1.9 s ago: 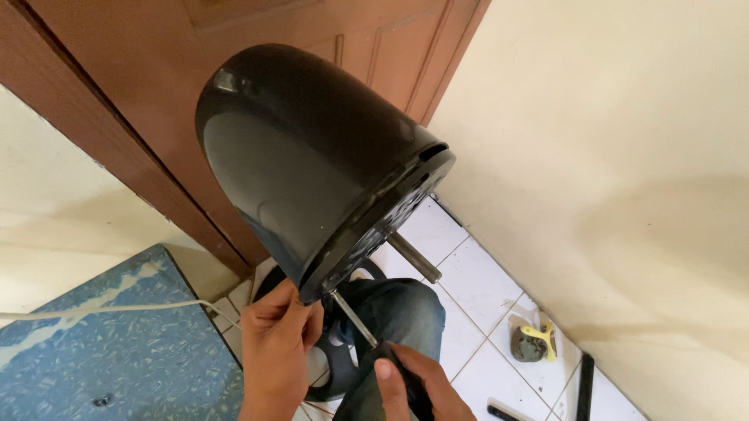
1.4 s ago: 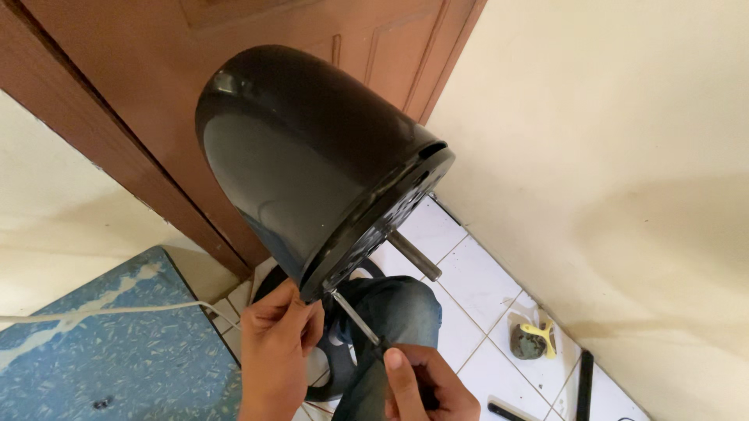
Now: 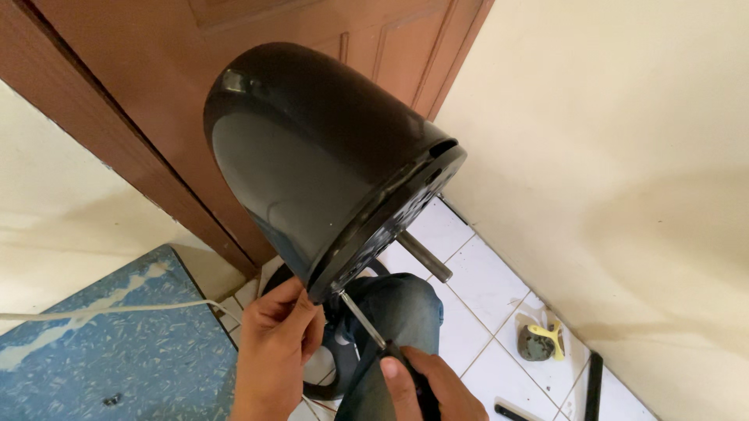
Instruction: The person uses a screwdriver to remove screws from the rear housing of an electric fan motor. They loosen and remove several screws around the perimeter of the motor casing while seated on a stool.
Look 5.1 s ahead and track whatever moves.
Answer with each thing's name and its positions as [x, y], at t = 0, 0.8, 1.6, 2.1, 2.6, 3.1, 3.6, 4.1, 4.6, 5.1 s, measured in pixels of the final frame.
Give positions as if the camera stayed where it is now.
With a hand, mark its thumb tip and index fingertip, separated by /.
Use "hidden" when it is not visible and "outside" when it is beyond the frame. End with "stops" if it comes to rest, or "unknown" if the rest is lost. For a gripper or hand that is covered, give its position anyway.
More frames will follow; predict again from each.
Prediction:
black fan motor housing: [331, 166] [332, 169] [327, 170] [330, 170] [327, 170] [327, 169] [325, 171] [323, 171] [326, 168] [316, 173]
right hand: [390, 353]/[406, 355] [379, 355]/[406, 349] [376, 350]/[402, 344] [386, 348]/[404, 349] [375, 367]/[409, 348] [382, 350]/[414, 336] [385, 351]/[410, 332] [394, 345]/[409, 335] [382, 350]/[407, 331] [373, 348]/[398, 329]

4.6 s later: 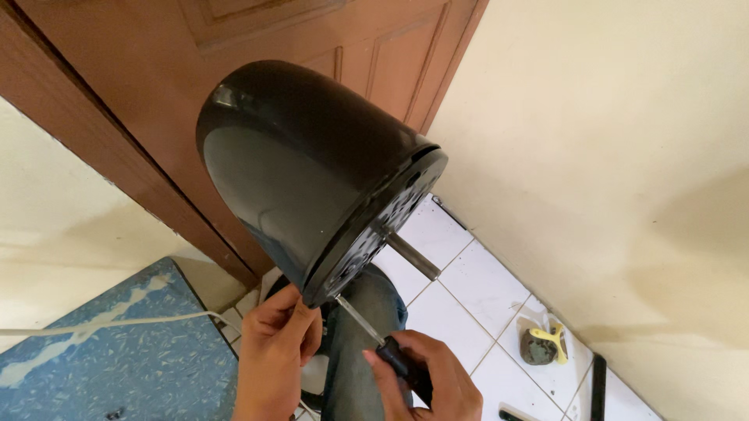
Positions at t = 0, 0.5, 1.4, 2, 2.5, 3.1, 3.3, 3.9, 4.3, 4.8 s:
black-handled screwdriver: [385, 346] [382, 344] [375, 345] [377, 350] [378, 355] stops
left hand: [310, 296]/[331, 296] [304, 290]/[326, 295] [303, 291]/[319, 307] [303, 293]/[323, 301] [307, 298]/[325, 284] [308, 298]/[329, 298] [309, 302]/[328, 291] stops
right hand: [377, 355]/[402, 336] [368, 354]/[392, 334] [376, 347]/[385, 345] [365, 361]/[391, 336] [359, 356]/[390, 338] [370, 356]/[387, 351] [376, 353]/[386, 351] [364, 359]/[387, 342] [366, 362]/[387, 342] [377, 365]/[384, 367]

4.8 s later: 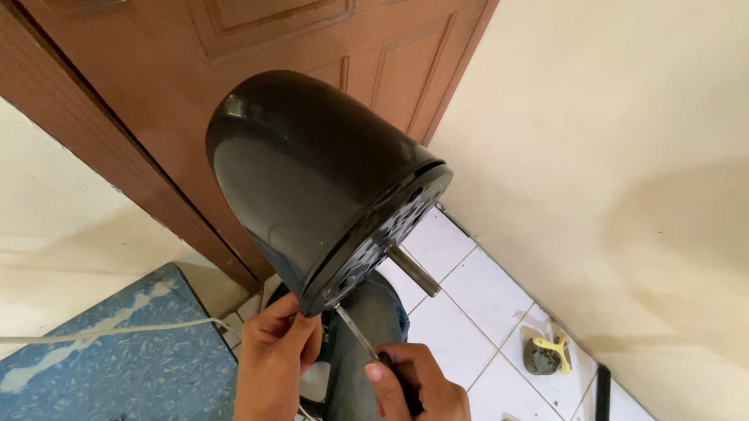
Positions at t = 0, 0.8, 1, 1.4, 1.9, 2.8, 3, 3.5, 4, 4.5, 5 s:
left hand: [313, 300]/[332, 290] [306, 302]/[322, 312] [314, 304]/[337, 293] [315, 294]/[341, 288] [314, 299]/[340, 284] [315, 298]/[339, 293] [313, 297]/[339, 290] [313, 299]/[338, 286] [315, 299]/[341, 290] [315, 299]/[341, 289] [319, 298]/[316, 320]
right hand: [379, 367]/[386, 369] [377, 360]/[399, 340] [376, 363]/[399, 341] [377, 364]/[399, 339] [376, 359]/[394, 343] [371, 355]/[400, 342] [371, 360]/[400, 345] [369, 361]/[399, 344] [373, 364]/[398, 345] [378, 359]/[396, 347] [367, 366]/[388, 343]

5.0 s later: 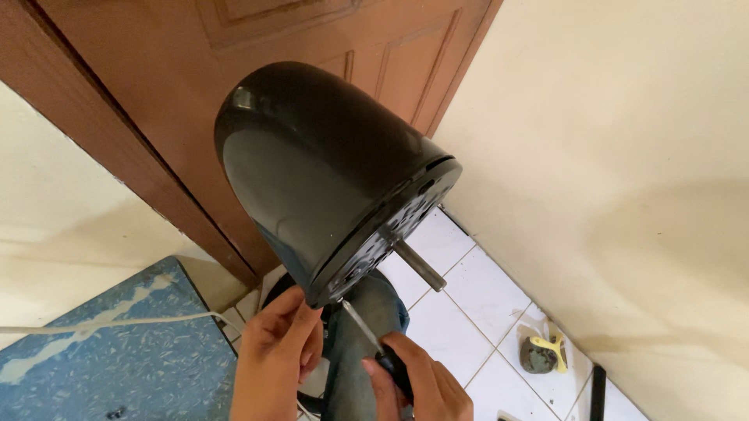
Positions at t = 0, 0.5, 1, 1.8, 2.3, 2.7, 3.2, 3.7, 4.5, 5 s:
black-handled screwdriver: [383, 352] [472, 338] [464, 224] [454, 251] [456, 255] [460, 255] [484, 220] [476, 230] [446, 282] [446, 337]
black fan motor housing: [332, 179] [331, 190] [312, 155] [316, 155] [322, 158] [321, 157] [323, 161] [327, 164] [323, 176] [332, 177]
left hand: [321, 293]/[318, 314] [322, 330]/[301, 308] [389, 203]/[380, 128] [397, 223]/[378, 136] [394, 220]/[387, 146] [388, 221]/[383, 159] [398, 216]/[384, 167] [387, 219]/[382, 150] [340, 238]/[336, 162] [294, 289]/[265, 236]
right hand: [368, 361]/[389, 338] [444, 328]/[457, 319] [397, 192]/[420, 129] [371, 220]/[418, 154] [372, 223]/[415, 168] [378, 220]/[419, 163] [413, 194]/[422, 154] [413, 192]/[425, 155] [415, 243]/[444, 172] [421, 291]/[424, 242]

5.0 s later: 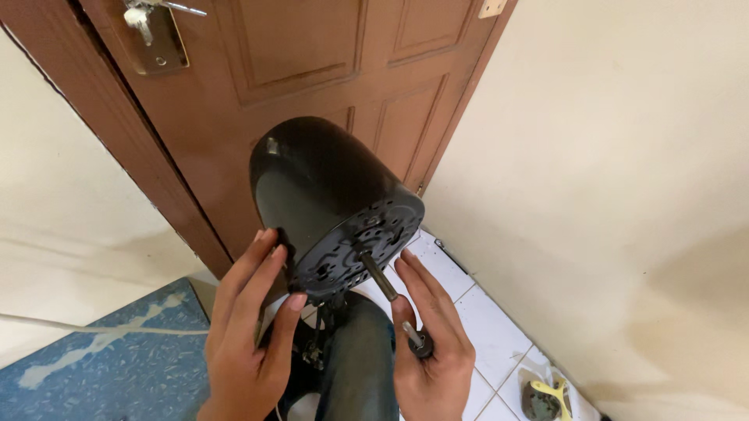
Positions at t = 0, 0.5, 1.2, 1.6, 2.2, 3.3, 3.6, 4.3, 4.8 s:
black-handled screwdriver: [418, 340] [420, 365] [380, 365] [369, 374] [378, 379] [386, 376] [386, 378] [395, 376] [392, 385]
black fan motor housing: [334, 208] [343, 204] [349, 204] [353, 204] [358, 203] stops
left hand: [296, 293]/[277, 250] [331, 325]/[325, 327] [313, 317]/[332, 321] [321, 316]/[337, 325] [327, 317]/[343, 321] [334, 319]/[336, 318] [335, 319]/[336, 320] [339, 324]/[362, 336] [331, 304]/[353, 330]
right hand: [399, 302]/[402, 262] [395, 343]/[397, 339] [375, 376]/[383, 347] [364, 380]/[374, 351] [371, 386]/[380, 359] [378, 383]/[403, 366] [376, 381]/[398, 368] [390, 394]/[406, 375] [392, 398]/[409, 398]

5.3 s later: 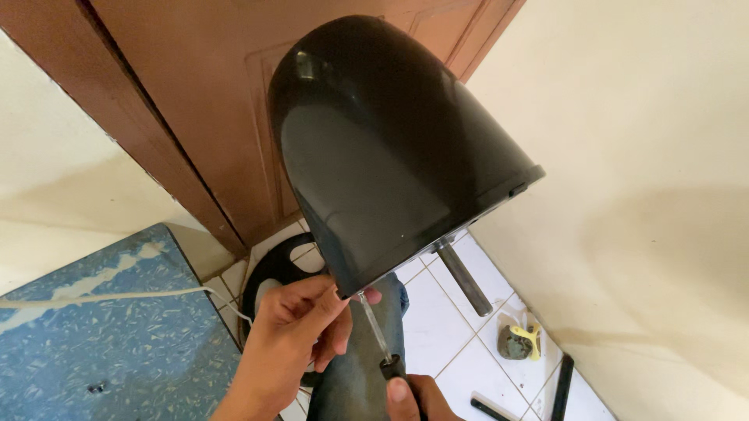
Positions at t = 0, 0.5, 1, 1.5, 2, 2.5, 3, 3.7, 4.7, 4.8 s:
black-handled screwdriver: [390, 363] [400, 354] [406, 357] [402, 361] [409, 358] [411, 352] [406, 351] [416, 352] [408, 351] [408, 352]
black fan motor housing: [391, 153] [389, 154] [383, 154] [384, 159] [382, 161] [375, 154] [381, 156] [382, 159] [375, 157] [376, 157]
left hand: [341, 282]/[372, 299] [344, 279]/[376, 298] [347, 287]/[359, 316] [347, 289]/[351, 328] [348, 289]/[366, 303] [352, 288]/[368, 283] [350, 288]/[365, 292] [352, 285]/[374, 286] [350, 290]/[370, 277] [351, 289]/[370, 274]
right hand: [402, 381]/[403, 380] [398, 370]/[428, 356] [409, 372]/[432, 362] [419, 373]/[421, 372] [399, 367]/[444, 348] [409, 368]/[436, 352] [413, 356]/[423, 357] [404, 363]/[428, 348] [406, 356]/[420, 353] [402, 352]/[418, 355]

